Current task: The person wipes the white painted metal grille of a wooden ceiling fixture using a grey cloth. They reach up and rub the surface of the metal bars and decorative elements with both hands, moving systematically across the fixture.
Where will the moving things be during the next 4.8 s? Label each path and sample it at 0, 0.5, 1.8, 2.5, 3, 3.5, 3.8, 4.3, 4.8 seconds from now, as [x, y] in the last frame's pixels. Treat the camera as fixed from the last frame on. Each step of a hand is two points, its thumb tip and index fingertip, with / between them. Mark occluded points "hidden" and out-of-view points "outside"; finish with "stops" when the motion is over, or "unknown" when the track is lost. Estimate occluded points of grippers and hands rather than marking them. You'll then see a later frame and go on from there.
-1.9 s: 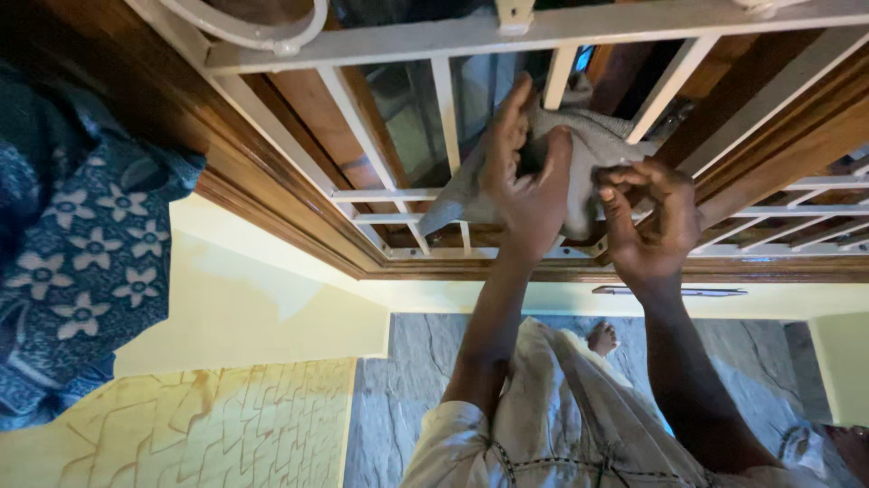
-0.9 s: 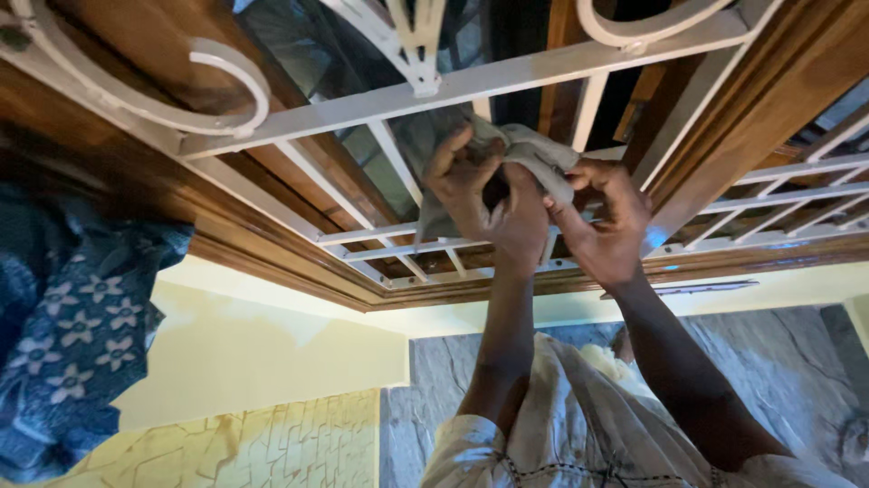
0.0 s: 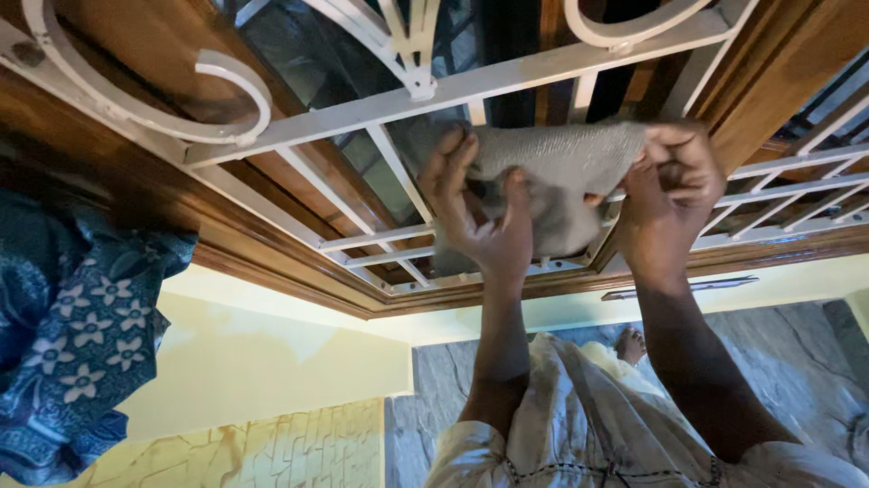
grey cloth: [550, 176] [545, 166] [489, 224] [361, 251] [421, 233] [463, 247] [456, 253] [574, 233] [518, 255]
left hand: [517, 168]/[472, 148] [498, 147]/[463, 137] [473, 228]/[440, 216] [338, 281]/[308, 272] [416, 252]/[395, 246] [462, 260]/[446, 252] [476, 272]/[458, 266] [586, 263]/[565, 235] [503, 265]/[494, 261]
right hand: [634, 159]/[633, 159] [600, 138]/[609, 132] [511, 244]/[505, 214] [397, 282]/[369, 255] [452, 271]/[443, 258] [488, 264]/[481, 242] [475, 280]/[473, 259] [596, 248]/[604, 237] [543, 257]/[545, 239]

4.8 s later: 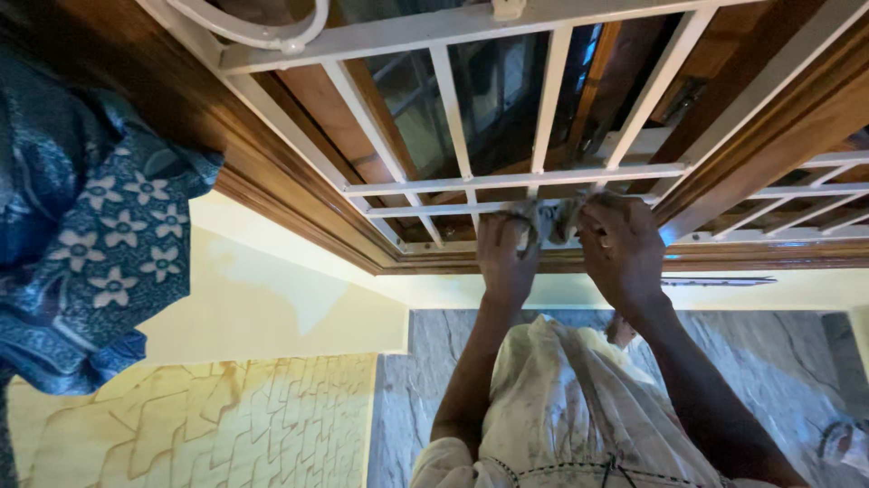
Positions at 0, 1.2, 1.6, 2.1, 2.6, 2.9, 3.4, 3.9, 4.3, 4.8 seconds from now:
grey cloth: [554, 220] [563, 291] [545, 288] [553, 293] [527, 283] [531, 278] [480, 247] [468, 235] [464, 229] [515, 253]
left hand: [534, 229]/[526, 223] [500, 281]/[522, 264] [503, 279]/[504, 261] [511, 280]/[513, 266] [485, 281]/[492, 256] [463, 280]/[475, 265] [416, 256]/[417, 238] [442, 229]/[432, 228] [432, 219]/[421, 221] [491, 244]/[481, 237]
right hand: [583, 225]/[590, 205] [595, 268]/[581, 275] [613, 270]/[589, 266] [603, 250]/[594, 259] [566, 276]/[556, 253] [601, 251]/[573, 249] [561, 250]/[539, 253] [489, 241]/[492, 233] [484, 232]/[488, 224] [537, 260]/[534, 251]

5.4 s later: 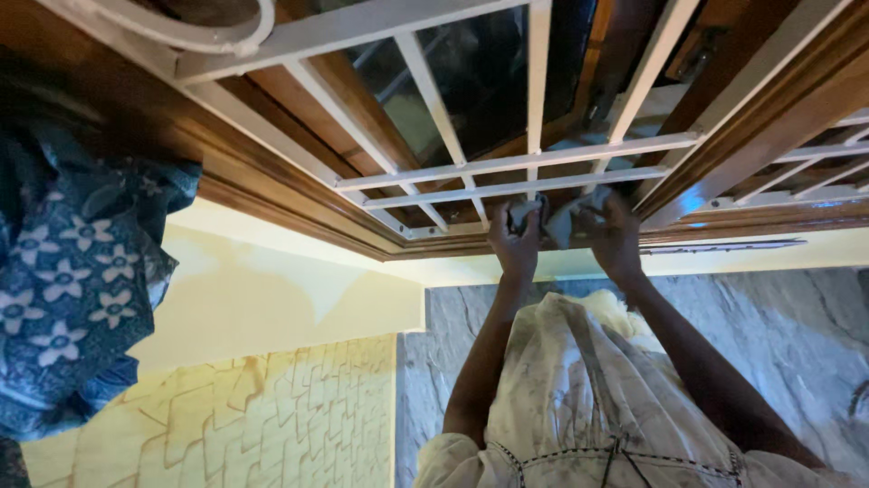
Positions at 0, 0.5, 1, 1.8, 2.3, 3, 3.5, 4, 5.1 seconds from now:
grey cloth: [559, 217] [552, 211] [559, 211] [570, 189] [488, 209] [419, 222] [554, 201] [610, 194] [625, 235]
left hand: [532, 211]/[516, 201] [524, 204]/[510, 195] [526, 205]/[510, 192] [553, 205]/[549, 191] [456, 204]/[448, 189] [381, 218]/[368, 210] [524, 210]/[520, 195] [604, 223]/[602, 195] [507, 277]/[510, 274]
right hand: [579, 214]/[582, 200] [582, 198]/[580, 190] [592, 194]/[600, 192] [595, 196]/[614, 199] [528, 218]/[528, 203] [464, 218]/[458, 200] [610, 203]/[613, 189] [638, 211]/[642, 189] [640, 234]/[650, 211]

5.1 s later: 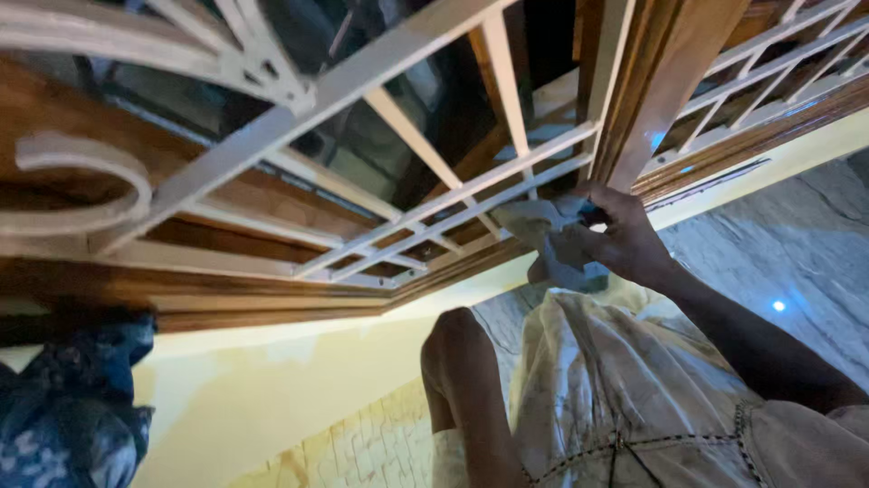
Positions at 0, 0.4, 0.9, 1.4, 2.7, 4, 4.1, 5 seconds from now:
grey cloth: [557, 233] [614, 171] [516, 211] [551, 233] [505, 225] [455, 245] [454, 246] [399, 268]
left hand: [465, 306]/[467, 301] [484, 321]/[478, 319] [534, 254]/[495, 211] [511, 263]/[505, 263] [485, 229]/[470, 219] [430, 249]/[409, 241] [436, 250]/[416, 239] [373, 269]/[358, 272]
right hand: [569, 228]/[570, 206] [640, 179]/[665, 156] [523, 235]/[519, 221] [618, 184]/[610, 197] [524, 218]/[535, 191] [471, 233]/[482, 222] [472, 239]/[489, 232] [435, 297]/[426, 285]

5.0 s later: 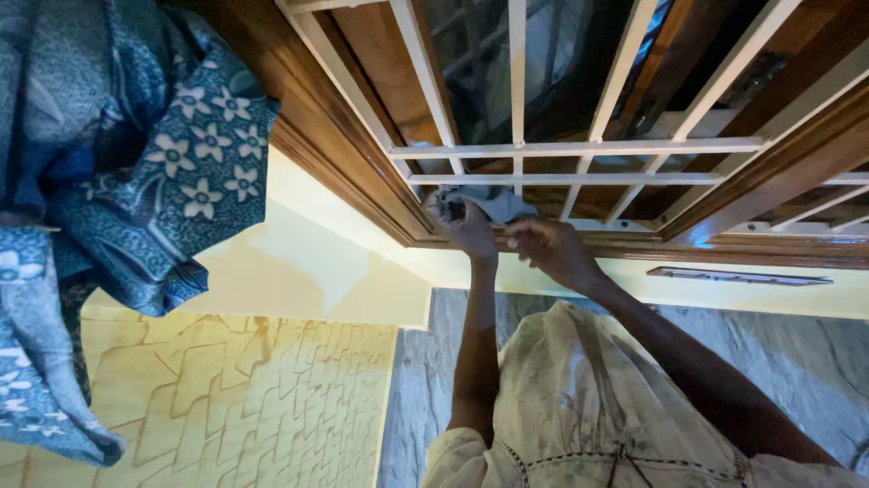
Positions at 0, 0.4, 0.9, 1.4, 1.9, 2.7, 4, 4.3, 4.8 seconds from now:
grey cloth: [486, 203] [496, 200] [552, 175] [544, 161] [587, 93] [708, 113] [686, 118] [668, 90] [681, 73]
left hand: [461, 192]/[448, 188] [489, 206]/[470, 208] [475, 211]/[457, 205] [475, 122]/[450, 126] [510, 10]/[467, 24] [605, 38]/[573, 32] [646, 112]/[613, 81] [592, 52]/[577, 45] [654, 58]/[631, 43]
right hand: [514, 242]/[508, 229] [510, 225]/[526, 181] [603, 193]/[616, 178] [613, 152]/[630, 139] [692, 48]/[712, 37] outside [741, 73]/[770, 54] [768, 35]/[793, 10] [732, 68]/[762, 47]

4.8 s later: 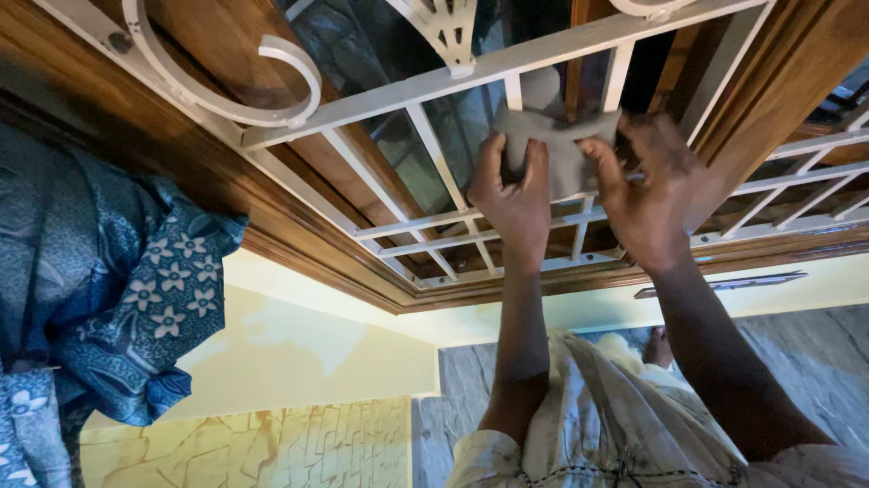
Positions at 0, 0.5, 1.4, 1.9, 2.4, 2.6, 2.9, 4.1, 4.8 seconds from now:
grey cloth: [557, 146] [500, 160] [496, 152] [371, 185] [396, 213] [507, 200] [702, 169] [863, 16] outside
left hand: [534, 139]/[513, 131] [454, 192]/[433, 176] [459, 155]/[438, 145] [302, 193]/[276, 185] [394, 208]/[386, 207] [500, 212]/[482, 196] [618, 156]/[615, 127] [860, 61]/[860, 1] [807, 69]/[771, 27]
right hand: [593, 138]/[609, 121] [567, 146]/[577, 126] [534, 139]/[559, 127] [410, 171]/[399, 146] [439, 231]/[416, 196] [540, 207]/[536, 205] [772, 174]/[792, 158] outside outside

